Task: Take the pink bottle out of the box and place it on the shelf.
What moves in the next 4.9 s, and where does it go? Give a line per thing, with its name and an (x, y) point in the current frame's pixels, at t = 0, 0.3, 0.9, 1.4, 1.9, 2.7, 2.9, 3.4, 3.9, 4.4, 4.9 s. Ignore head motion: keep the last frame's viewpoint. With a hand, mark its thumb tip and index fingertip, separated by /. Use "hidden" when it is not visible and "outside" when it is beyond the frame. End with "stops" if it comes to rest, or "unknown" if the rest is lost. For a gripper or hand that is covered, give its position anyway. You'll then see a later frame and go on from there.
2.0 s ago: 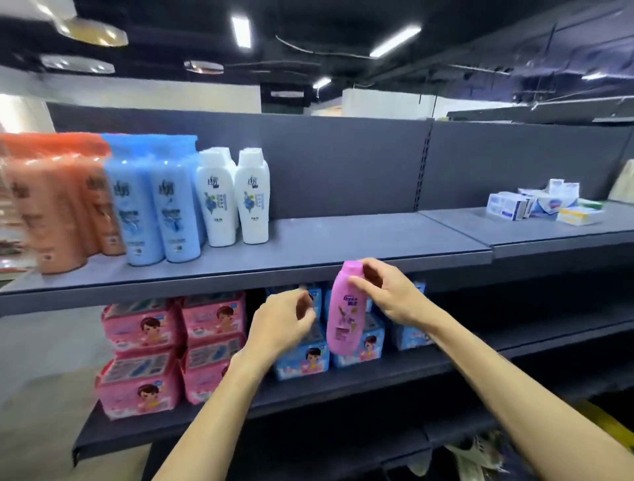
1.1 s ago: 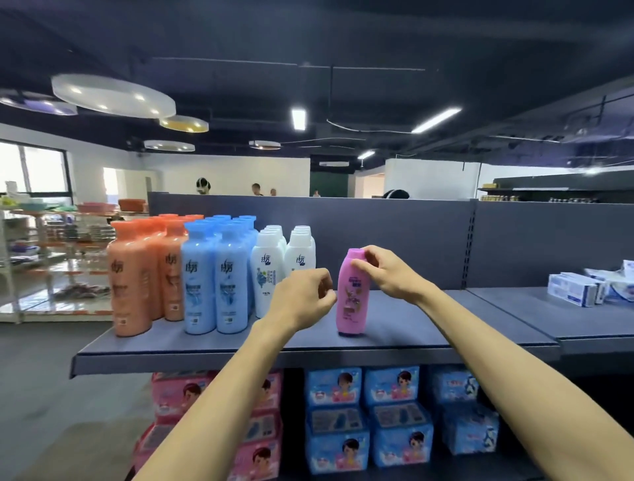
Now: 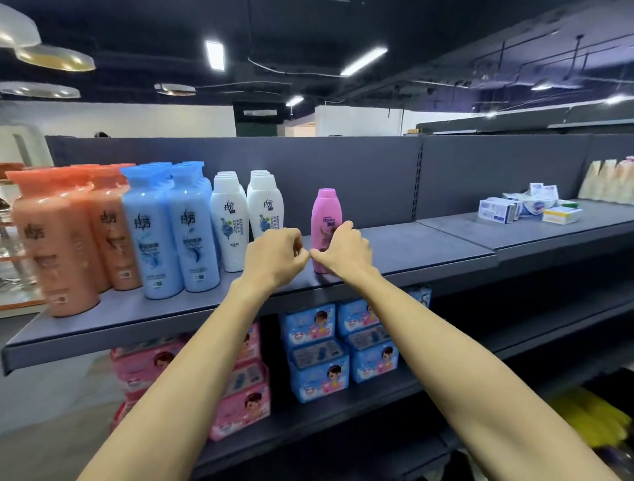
pink bottle: (326, 230) (320, 227) (296, 213) (290, 211) stops
left hand: (301, 247)/(298, 251) (296, 257)/(291, 260) (291, 247)/(286, 248) (293, 242)/(288, 245) (294, 242)/(289, 245) (294, 245)/(289, 248) (297, 243)/(291, 246) (322, 260)/(316, 262) (401, 361)/(391, 348) (418, 475)/(411, 465) outside
right hand: (310, 251)/(341, 236) (306, 249)/(336, 231) (290, 230)/(312, 215) (286, 226)/(305, 213) (282, 224)/(301, 213) (298, 234)/(313, 222) (307, 234)/(322, 225) (339, 250)/(348, 241) (412, 350)/(421, 341) outside/(446, 470) outside

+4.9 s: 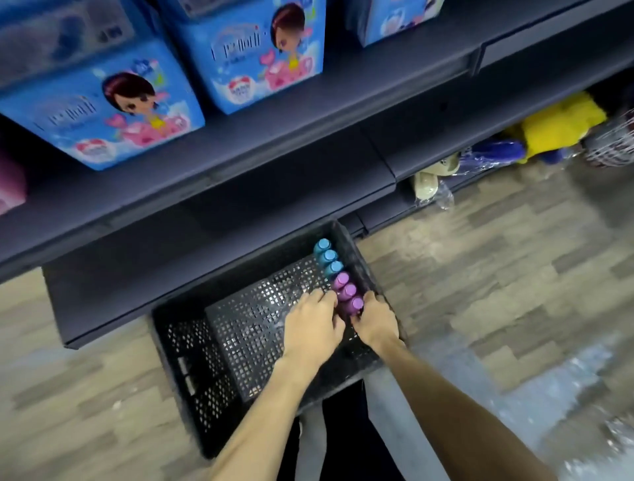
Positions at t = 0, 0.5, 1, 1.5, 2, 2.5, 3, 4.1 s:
pink bottle: (355, 305) (355, 305) (349, 308) (347, 307) (349, 293) (336, 248) hidden hidden
left hand: (338, 313)/(334, 302) (343, 318)/(340, 311) (337, 317)/(336, 311) (335, 310)/(334, 305) (327, 286)/(325, 278) (293, 249)/(293, 238) unknown
right hand: (353, 315)/(366, 299) (356, 307)/(357, 297) (343, 312)/(350, 298) (337, 305)/(348, 301) (328, 307)/(350, 291) (300, 268)/(344, 251) unknown

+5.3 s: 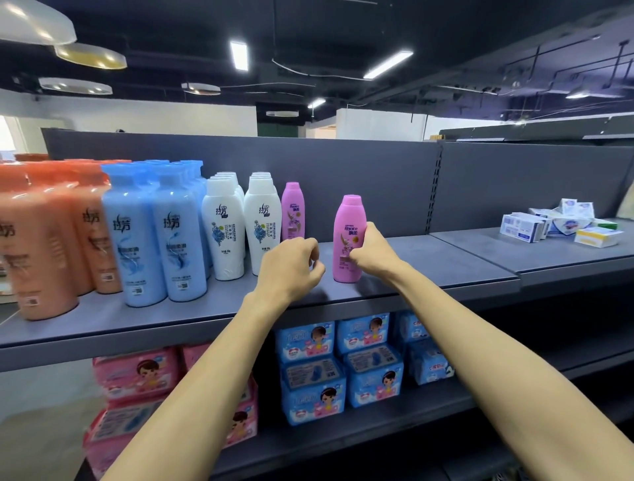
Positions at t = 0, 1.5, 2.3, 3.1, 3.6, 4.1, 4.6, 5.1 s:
pink bottle: (349, 239) (302, 222) (294, 214) stops
left hand: (317, 259)/(314, 259) (291, 241)/(282, 244) (286, 238)/(278, 241) (288, 242)/(280, 244) (298, 243)/(288, 245) (347, 309)/(337, 307) (396, 437)/(388, 432) outside
right hand: (354, 255)/(354, 238) (290, 246)/(315, 231) (282, 236)/(305, 226) (292, 244)/(313, 229) (312, 243)/(328, 233) (370, 301)/(382, 295) (418, 467)/(432, 466) outside

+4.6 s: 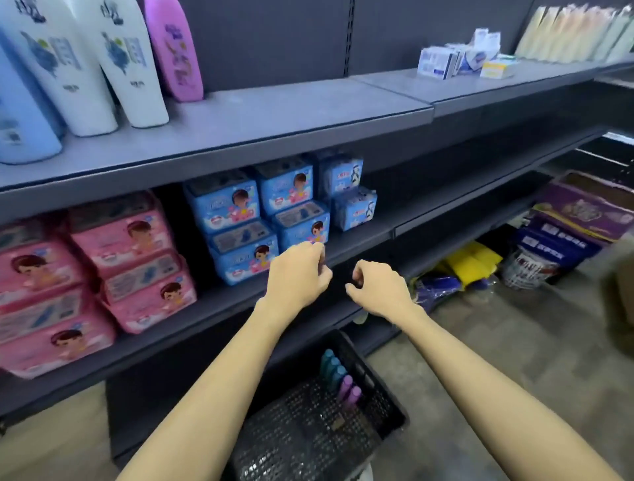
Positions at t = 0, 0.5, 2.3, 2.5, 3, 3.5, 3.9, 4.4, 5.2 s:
pink bottle: (352, 399) (352, 399) (349, 400) (349, 396) (350, 348) (333, 251) (284, 112) (207, 52) (186, 41)
left hand: (325, 264)/(319, 262) (340, 333)/(336, 331) (331, 387)/(330, 385) (329, 383)/(328, 382) (330, 334)/(328, 334) (303, 258)/(296, 257) (241, 156)/(233, 156) (175, 88)/(165, 93) (169, 89)/(162, 95)
right hand: (346, 283)/(357, 280) (357, 371)/(365, 364) (344, 402)/(352, 400) (342, 405)/(350, 403) (340, 362)/(356, 355) (319, 274)/(344, 256) (263, 150)/(302, 130) (191, 84)/(240, 69) (172, 71)/(209, 57)

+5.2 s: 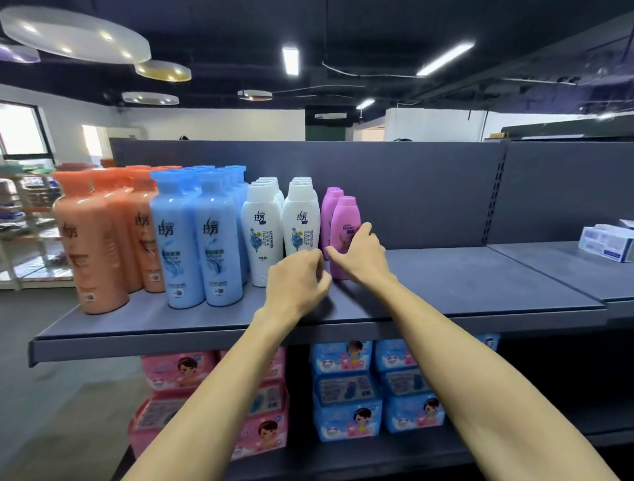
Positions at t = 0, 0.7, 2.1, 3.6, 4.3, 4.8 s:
left hand: (323, 268)/(317, 271) (319, 260)/(312, 262) (339, 261)/(327, 263) outside outside outside
right hand: (329, 249)/(358, 239) (322, 239)/(349, 231) (351, 254)/(379, 237) outside outside outside

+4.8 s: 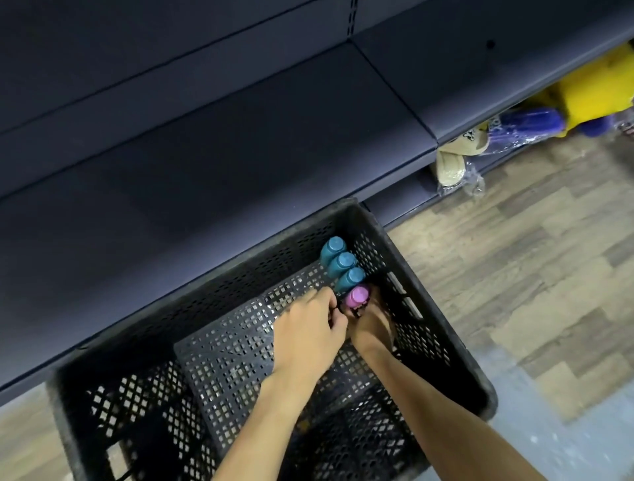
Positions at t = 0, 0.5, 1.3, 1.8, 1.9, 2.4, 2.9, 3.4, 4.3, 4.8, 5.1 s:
pink bottle: (356, 299) (354, 299) (397, 161) hidden hidden hidden hidden hidden hidden hidden hidden
left hand: (337, 308)/(335, 308) (332, 313)/(331, 314) (237, 185)/(225, 193) unknown
right hand: (354, 306)/(357, 303) (344, 304)/(361, 306) (325, 218)/(424, 156) unknown

